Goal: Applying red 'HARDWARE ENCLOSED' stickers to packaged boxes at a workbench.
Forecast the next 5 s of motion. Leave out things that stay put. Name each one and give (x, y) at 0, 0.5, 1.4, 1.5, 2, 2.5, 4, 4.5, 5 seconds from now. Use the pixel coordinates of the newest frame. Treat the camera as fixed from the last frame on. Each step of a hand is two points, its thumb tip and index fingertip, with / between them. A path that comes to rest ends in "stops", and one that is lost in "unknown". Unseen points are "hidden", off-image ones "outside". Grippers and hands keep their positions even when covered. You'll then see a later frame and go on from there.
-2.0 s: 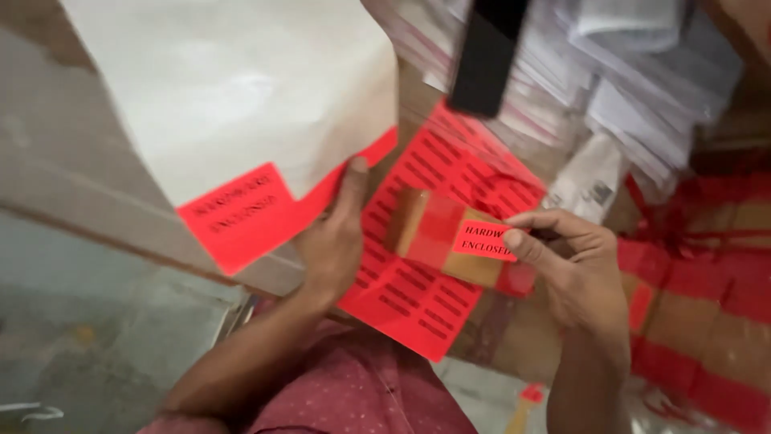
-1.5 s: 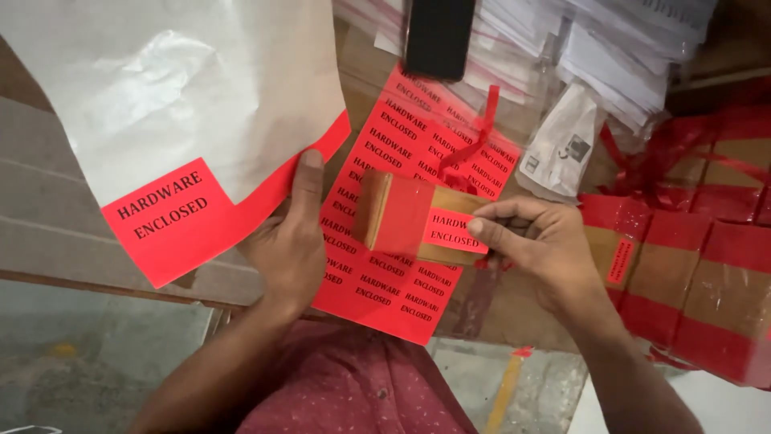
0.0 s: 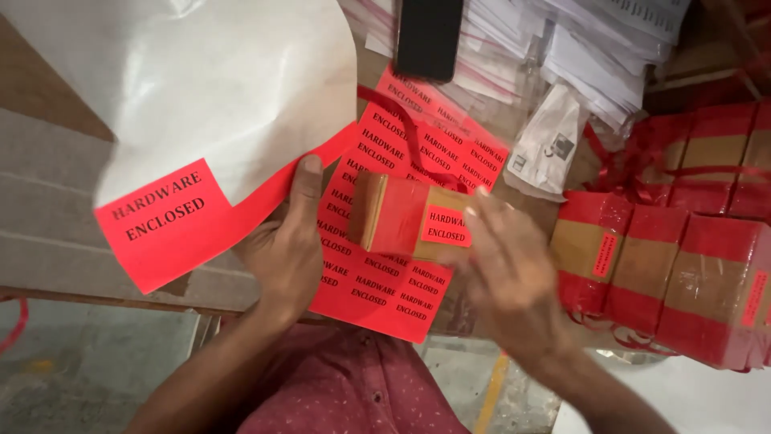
white sticker backing sheet with red edge: (211, 127) (191, 123) (309, 132) (308, 130) (181, 89) (168, 87) (277, 65) (153, 69) (275, 142)
cardboard box with red tape: (428, 219) (410, 221) (650, 262) (653, 262) (622, 257) stops
cardboard box with red tape: hidden hidden hidden hidden hidden hidden hidden (454, 237) (467, 274)
red HARDWARE ENCLOSED sticker: (447, 225) (422, 224) (677, 270) (679, 271) (649, 262) stops
red HARDWARE ENCLOSED sticker: (161, 207) (135, 211) (151, 209) (153, 209) (161, 208) (148, 212) (226, 177) (165, 190) (275, 231)
left hand: (306, 165)/(315, 164) (299, 161)/(282, 148) (338, 175)/(287, 148) (336, 173)/(296, 152) (302, 165)/(278, 151) (288, 165)/(274, 151) (347, 172)/(338, 163) (299, 156)/(283, 139) (359, 202)/(364, 174)
right hand: (440, 259)/(474, 219) (407, 287)/(417, 212) (597, 303)/(669, 295) (592, 310)/(664, 300) (508, 206)/(546, 173) (423, 200)/(455, 153) unknown

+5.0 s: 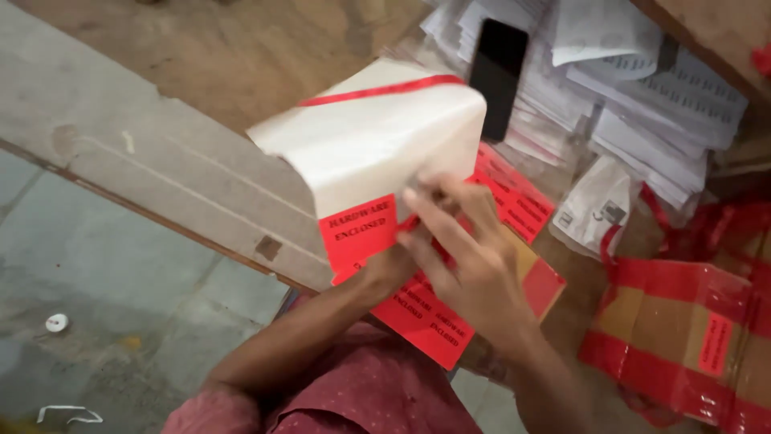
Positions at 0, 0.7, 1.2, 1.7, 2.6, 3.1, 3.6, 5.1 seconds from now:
white sticker backing sheet with red edge: (379, 151) (393, 119) (393, 131) (358, 142) (345, 107) (325, 113) (322, 117) (343, 103)
cardboard box with red tape: (530, 275) (530, 275) (530, 275) (530, 275) (530, 275) (530, 275) (530, 275) (489, 236)
red HARDWARE ENCLOSED sticker: (359, 223) (367, 213) (379, 215) (386, 218) (512, 257) (512, 258) (522, 252) (487, 251)
left hand: (436, 214)/(444, 193) (425, 217)/(439, 198) (415, 216)/(423, 219) (417, 200)/(417, 183) (408, 163)/(404, 169) (398, 166)/(401, 166) (391, 165)/(399, 171) (403, 161)/(419, 159)
right hand: (409, 238)/(413, 203) (392, 215)/(394, 190) (403, 216)/(408, 191) (417, 226)/(425, 219) (536, 260)/(530, 257) (533, 260)/(527, 254) (550, 256)/(546, 249) (496, 233)/(502, 224)

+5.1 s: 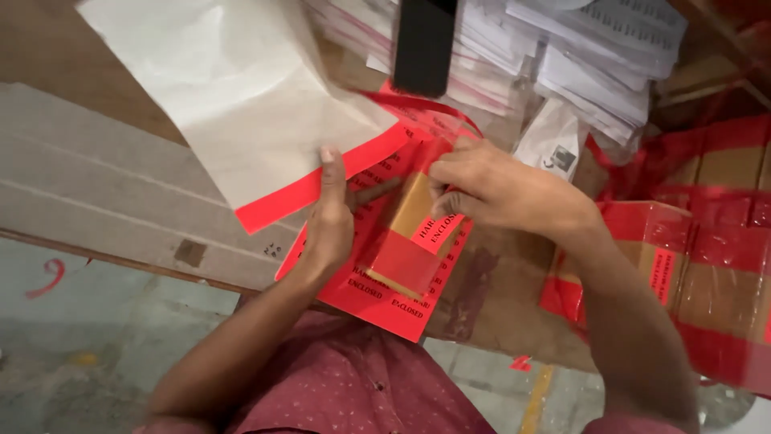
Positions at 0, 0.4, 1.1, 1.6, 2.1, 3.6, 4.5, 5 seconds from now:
white sticker backing sheet with red edge: (247, 102) (253, 102) (270, 103) (290, 101) (294, 98) (331, 120) (494, 140) (488, 346)
cardboard box with red tape: (419, 223) (418, 218) (413, 220) (415, 219) (417, 215) outside (736, 292) (736, 292)
red HARDWARE ENCLOSED sticker: (437, 229) (429, 231) (429, 229) (429, 228) (431, 214) outside (761, 298) (761, 298)
left hand: (326, 154)/(353, 144) (322, 154)/(363, 147) (323, 156)/(365, 146) (323, 156)/(369, 149) (325, 156)/(360, 149) (319, 171)/(340, 136) (408, 209)/(424, 209) (396, 195)/(398, 157)
right hand: (443, 208)/(448, 198) (438, 204)/(438, 201) (432, 202)/(438, 194) (445, 201)/(441, 185) (446, 176)/(484, 104) (680, 340)/outside (489, 214)/(558, 167) (541, 388)/(576, 344)

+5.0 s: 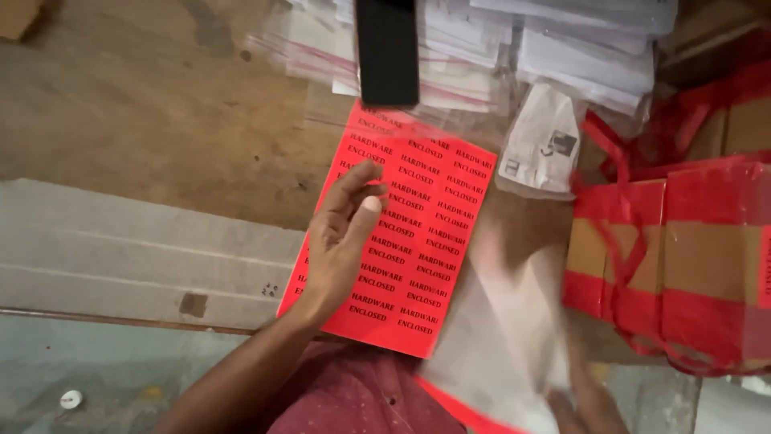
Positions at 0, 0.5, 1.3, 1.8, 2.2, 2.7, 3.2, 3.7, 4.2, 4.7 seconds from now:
red sheet of HARDWARE ENCLOSED stickers: (395, 231) (395, 231) (422, 228) (426, 260) (412, 264) (400, 252) (402, 256) (399, 257) (402, 253) (404, 253)
red HARDWARE ENCLOSED sticker: (379, 121) (379, 121) (379, 121) (426, 160) (407, 154) (398, 142) (396, 160) (387, 164) (379, 156) (383, 163)
left hand: (372, 202)/(373, 165) (411, 245)/(404, 189) (401, 250)/(374, 170) (415, 191)/(405, 122) (406, 191)/(404, 122) (389, 172)/(357, 104) (382, 188)/(352, 112) (381, 187)/(336, 117) (381, 188)/(377, 151) (385, 183)/(380, 154)

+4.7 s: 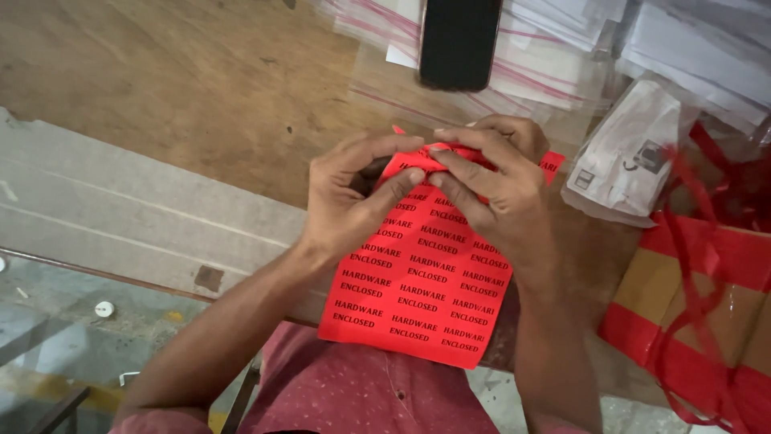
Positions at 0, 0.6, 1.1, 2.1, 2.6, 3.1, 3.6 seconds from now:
red sheet of HARDWARE ENCLOSED stickers: (428, 256) (427, 254) (429, 257) (426, 259) (424, 247) (420, 248) (420, 239)
red HARDWARE ENCLOSED sticker: (419, 151) (424, 140) (422, 152) (429, 151) (480, 140) (499, 131) (522, 100)
left hand: (417, 176)/(416, 142) (410, 177)/(382, 124) (401, 174)/(353, 117) (408, 177)/(386, 132) (386, 173)/(409, 141) (377, 167)/(400, 139) (380, 174)/(404, 143)
right hand: (433, 181)/(433, 151) (424, 175)/(425, 148) (416, 183)/(412, 161) (449, 160)/(448, 157) (512, 165)/(505, 169) (542, 156)/(538, 147) (567, 125)/(554, 109)

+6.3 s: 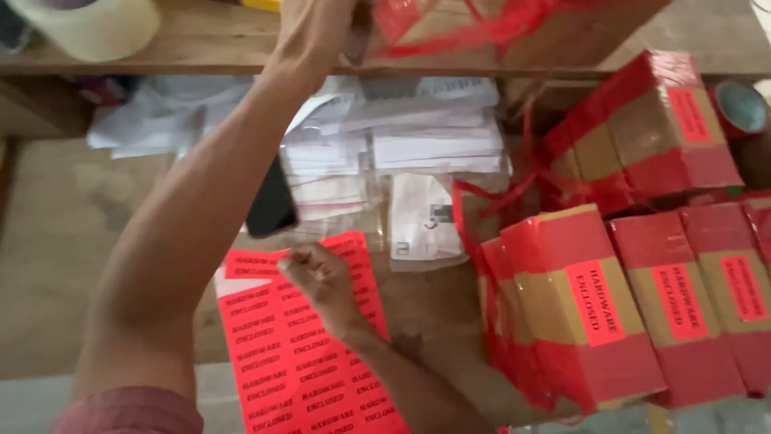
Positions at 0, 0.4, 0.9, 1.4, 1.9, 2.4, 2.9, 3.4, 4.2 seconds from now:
cardboard box with red tape: hidden (277, 91) (153, 201) (124, 377) (111, 375) (82, 373) (89, 386) (104, 388) (88, 406)
red HARDWARE ENCLOSED sticker: (255, 264) (241, 266) (274, 292) (314, 287) (271, 293) (112, 363) (96, 353) (54, 373) (54, 368)
right hand: (284, 265)/(284, 264) (269, 264)/(267, 265) (294, 278)/(289, 272) (327, 288)/(319, 295) (285, 285)/(273, 298) (119, 333)/(132, 325) (105, 334)/(119, 331) (72, 344)/(91, 344) (66, 347)/(78, 349)

